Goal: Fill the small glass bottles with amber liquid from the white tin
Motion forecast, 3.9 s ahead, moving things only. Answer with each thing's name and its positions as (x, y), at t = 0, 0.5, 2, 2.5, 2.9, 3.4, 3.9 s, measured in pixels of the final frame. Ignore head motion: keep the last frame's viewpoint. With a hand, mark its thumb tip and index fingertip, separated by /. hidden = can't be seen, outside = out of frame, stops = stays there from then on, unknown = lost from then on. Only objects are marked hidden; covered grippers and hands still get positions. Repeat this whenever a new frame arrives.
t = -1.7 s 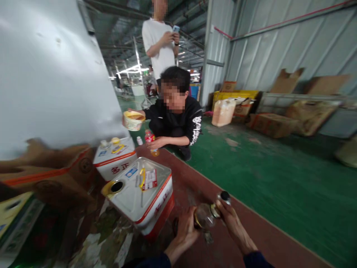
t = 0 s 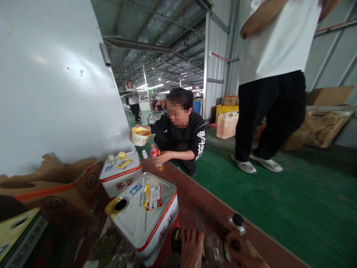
brown-stained bottle with dark label: (205, 246) (205, 246) (210, 240) (215, 237) (214, 245) (212, 255) (203, 240)
left hand: (203, 252)/(202, 231) (204, 248)/(203, 232) (206, 252)/(201, 229) (219, 254)/(210, 233) unknown
right hand: (226, 247)/(228, 245) (226, 246)/(226, 247) (218, 237)/(227, 236) (239, 222)/(237, 235) (230, 227)/(227, 232) (222, 240)/(230, 253) (251, 223)/(252, 233)

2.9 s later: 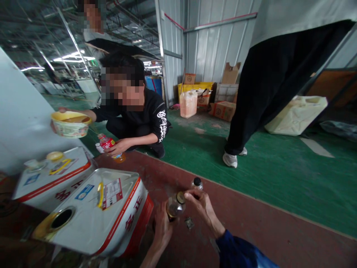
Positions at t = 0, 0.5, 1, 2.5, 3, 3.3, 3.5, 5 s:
brown-stained bottle with dark label: (172, 213) (173, 220) (164, 213) stops
clear bottle with red label: (196, 190) (196, 190) (196, 190) (185, 216) (186, 212) (196, 226) hidden (185, 204)
black bottle cap: (197, 182) (197, 182) (197, 182) (186, 202) (187, 203) (197, 218) (199, 212) hidden
right hand: (185, 193)/(185, 197) (181, 205)/(189, 211) (202, 183)/(203, 190) (178, 206)/(184, 190) (176, 204)/(181, 187) (195, 227)/(178, 208) (207, 218)/(187, 205) (187, 200)/(188, 179)

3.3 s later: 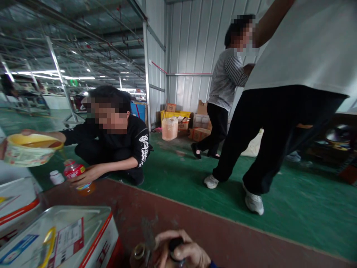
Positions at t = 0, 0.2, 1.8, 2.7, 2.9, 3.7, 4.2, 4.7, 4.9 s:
brown-stained bottle with dark label: (139, 257) (139, 257) (139, 258) (149, 266) (147, 266) (140, 248) (141, 249) (150, 248) (145, 253)
clear bottle with red label: (176, 260) hidden (165, 238) (167, 234) stops
black bottle cap: (176, 246) (178, 238) hidden hidden outside stops
right hand: (175, 258)/(157, 240) (186, 243)/(167, 234) (167, 232)/(169, 206) (155, 251)/(153, 252) (155, 244)/(154, 250) (166, 217)/(166, 230) (154, 235)/(155, 236) (160, 228)/(161, 238) (160, 229)/(161, 243)

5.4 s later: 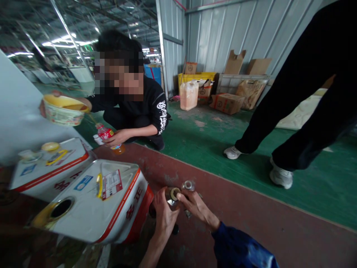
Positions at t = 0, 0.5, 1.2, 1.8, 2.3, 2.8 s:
right hand: (178, 195)/(183, 203) (180, 198)/(187, 206) (179, 196)/(186, 201) (174, 205)/(178, 213) (190, 188)/(193, 194) (202, 180)/(199, 195)

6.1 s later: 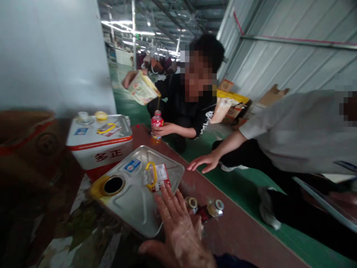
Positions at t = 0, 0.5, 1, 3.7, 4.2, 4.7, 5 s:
right hand: (141, 253)/(155, 197) (229, 214)/(227, 202) (226, 223)/(229, 209) unknown

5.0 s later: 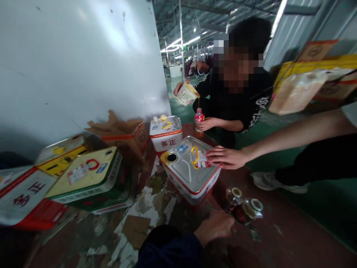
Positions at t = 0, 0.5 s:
left hand: (234, 233)/(232, 232) (214, 208)/(212, 213)

